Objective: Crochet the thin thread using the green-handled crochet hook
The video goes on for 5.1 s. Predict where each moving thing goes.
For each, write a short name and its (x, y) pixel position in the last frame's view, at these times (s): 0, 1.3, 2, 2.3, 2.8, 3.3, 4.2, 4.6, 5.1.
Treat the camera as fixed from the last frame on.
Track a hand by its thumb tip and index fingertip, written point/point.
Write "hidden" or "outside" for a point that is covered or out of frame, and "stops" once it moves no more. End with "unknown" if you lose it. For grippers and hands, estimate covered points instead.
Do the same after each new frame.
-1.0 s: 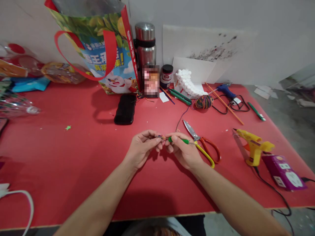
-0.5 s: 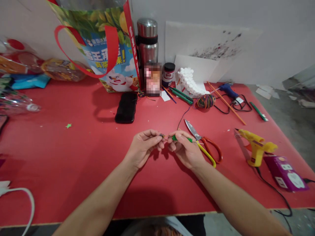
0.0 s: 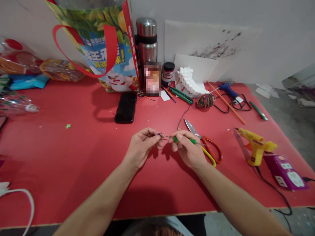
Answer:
green-handled crochet hook: (186, 140) (188, 144) (188, 145) (188, 144) (187, 144) (188, 145) (185, 154) (189, 150) (189, 147)
right hand: (177, 134)/(173, 136) (176, 138)/(171, 137) (176, 137)/(171, 137) (176, 137)/(171, 137) (176, 138)/(172, 138) (176, 138)/(171, 138) (172, 145)/(165, 144) (176, 142)/(170, 140) (177, 139)/(172, 138)

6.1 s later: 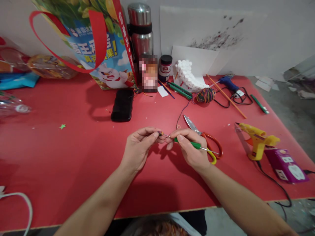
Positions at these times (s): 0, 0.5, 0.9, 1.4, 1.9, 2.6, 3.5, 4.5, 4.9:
green-handled crochet hook: (190, 144) (189, 144) (189, 145) (189, 146) (186, 150) (187, 145) stops
right hand: (178, 136)/(172, 136) (177, 136)/(171, 137) (176, 137)/(171, 138) (176, 138)/(170, 138) (173, 143)/(167, 140) (175, 139)/(170, 139) stops

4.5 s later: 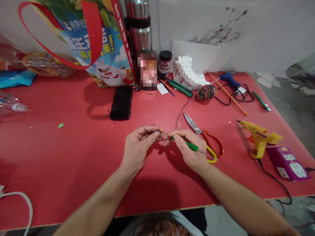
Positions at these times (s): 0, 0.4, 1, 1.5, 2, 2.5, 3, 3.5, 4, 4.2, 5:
green-handled crochet hook: (187, 144) (186, 144) (187, 141) (159, 143) (157, 137) (157, 136) (195, 153) (187, 144) (185, 144) (189, 139) (189, 135)
small crochet piece of thin multicolored thread: (160, 131) (160, 132) (163, 135) (149, 129) (148, 126) (147, 126) (168, 135) (165, 133) (164, 133) stops
left hand: (160, 132)/(158, 129) (160, 132)/(158, 131) (163, 136)/(161, 134) (149, 125)/(149, 130) (148, 123)/(148, 128) (147, 122)/(148, 127) (172, 130)/(165, 133) (163, 129)/(166, 136) (164, 135)/(164, 135) (161, 134)/(162, 133) (160, 135)/(163, 133)
right hand: (175, 137)/(169, 136) (174, 138)/(168, 136) (175, 135)/(170, 136) (169, 135)/(162, 110) (161, 87)/(149, 66) (162, 113)/(156, 90) (177, 143)/(167, 139) (173, 140)/(170, 134) (172, 141)/(168, 134) (181, 133)/(172, 133) (183, 128)/(176, 130)

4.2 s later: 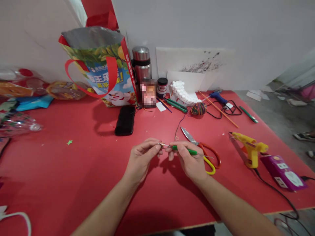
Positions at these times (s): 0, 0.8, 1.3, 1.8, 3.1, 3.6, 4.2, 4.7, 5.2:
green-handled crochet hook: (185, 150) (184, 146) (184, 145) (185, 143) (198, 143) (191, 145) (189, 146) (191, 142) (198, 139)
left hand: (161, 146)/(162, 146) (160, 147)/(162, 145) (162, 147)/(158, 144) (162, 147)/(159, 145) (158, 144)/(157, 143) (160, 146)/(159, 144) (161, 148)/(160, 146) (160, 145)/(157, 143) (156, 144)/(155, 143)
right hand: (178, 145)/(171, 145) (179, 140)/(173, 142) (175, 146)/(172, 142) (177, 146)/(174, 142) (219, 172)/(181, 140) (193, 133)/(178, 142) (186, 137)/(175, 144) (182, 140)/(176, 137) (187, 139)/(179, 137)

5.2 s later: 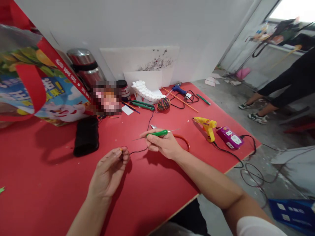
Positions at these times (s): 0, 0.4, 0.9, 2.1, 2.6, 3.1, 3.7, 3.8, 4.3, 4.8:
green-handled crochet hook: (158, 134) (155, 133) (147, 135) (128, 169) (143, 169) (148, 157) (148, 149) (148, 151) (153, 157) (154, 157)
small crochet piece of thin multicolored thread: (122, 151) (124, 152) (124, 152) (115, 147) (117, 147) (117, 146) (115, 149) (115, 150) (120, 157) (122, 159)
left hand: (121, 151)/(121, 150) (123, 151)/(123, 149) (123, 151)/(123, 150) (115, 147)/(116, 145) (116, 148)/(117, 145) (116, 148)/(117, 145) (116, 150)/(117, 148) (115, 151)/(117, 149) (121, 159)/(122, 157) (124, 159)/(126, 158)
right hand: (147, 137)/(141, 137) (147, 139)/(140, 145) (141, 153)/(139, 143) (131, 187)/(128, 182) (131, 159)/(134, 159) (143, 139)/(145, 144) (141, 159)/(143, 158) (140, 161)/(144, 162) (144, 155)/(133, 160) (142, 156)/(135, 159)

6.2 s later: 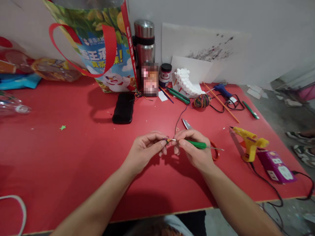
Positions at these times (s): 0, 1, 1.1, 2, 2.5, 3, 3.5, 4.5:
green-handled crochet hook: (195, 144) (198, 142) (198, 143) (198, 147) (184, 157) (182, 158) (186, 155) (194, 152)
left hand: (167, 142)/(169, 141) (165, 141)/(168, 142) (165, 140)/(168, 141) (163, 140)/(169, 139) (162, 139)/(167, 141) (162, 142)/(166, 140) (164, 139)/(165, 138) (161, 139)/(166, 139)
right hand: (179, 141)/(179, 140) (183, 139)/(182, 139) (182, 140)/(181, 140) (179, 141)/(178, 142) (172, 149)/(167, 149) (171, 150)/(165, 147) (172, 148)/(167, 147) (177, 145)/(175, 146)

